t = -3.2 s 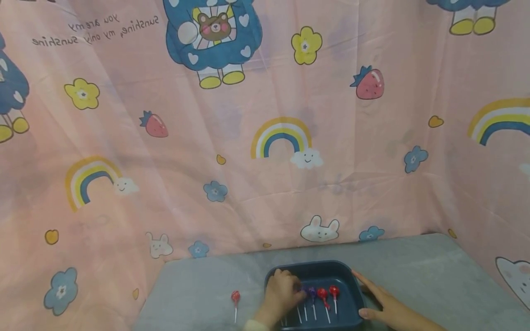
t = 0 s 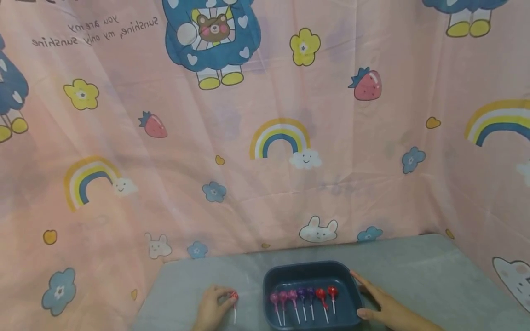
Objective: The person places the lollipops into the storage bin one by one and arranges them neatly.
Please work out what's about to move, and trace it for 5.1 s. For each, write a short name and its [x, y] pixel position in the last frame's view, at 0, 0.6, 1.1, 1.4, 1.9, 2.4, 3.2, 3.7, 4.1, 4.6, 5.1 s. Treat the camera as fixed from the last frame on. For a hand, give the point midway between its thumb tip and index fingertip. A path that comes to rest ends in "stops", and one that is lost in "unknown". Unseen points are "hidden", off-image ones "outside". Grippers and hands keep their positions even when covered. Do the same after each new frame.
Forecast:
red lollipop with white stick: [234, 299] [236, 299] [244, 289] [253, 281] [267, 276] [284, 273] [312, 276] [323, 275] [331, 278] [337, 282] [341, 287]
left hand: [244, 293] [245, 293] [253, 282] [262, 277] [274, 271] [292, 268] [320, 270] [331, 270] [337, 273] [343, 276] [347, 280]

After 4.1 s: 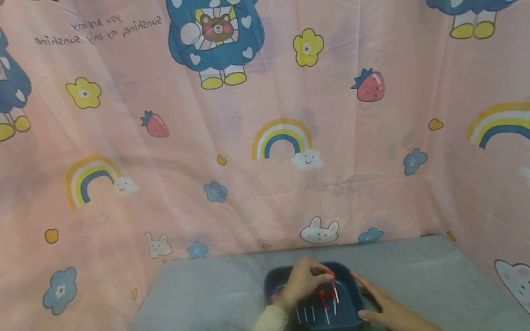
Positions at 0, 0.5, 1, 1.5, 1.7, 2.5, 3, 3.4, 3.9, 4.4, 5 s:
red lollipop with white stick: [332, 279] [338, 283] [342, 288] [344, 290] [344, 291] [346, 297] stops
left hand: [338, 274] [345, 278] [348, 281] [351, 283] [352, 285] [353, 288] [352, 288] [346, 286] [343, 285] [342, 287] [351, 286]

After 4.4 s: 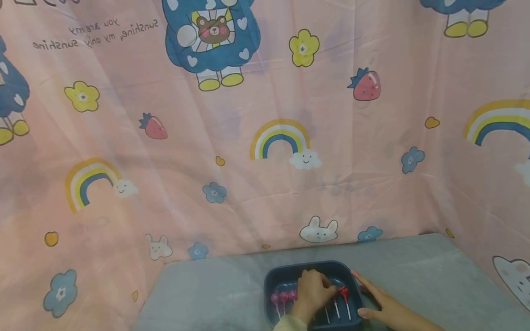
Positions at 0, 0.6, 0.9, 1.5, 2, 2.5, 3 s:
left hand: [342, 285] [350, 285] [352, 289] [352, 290] [351, 289] [351, 287] [351, 279]

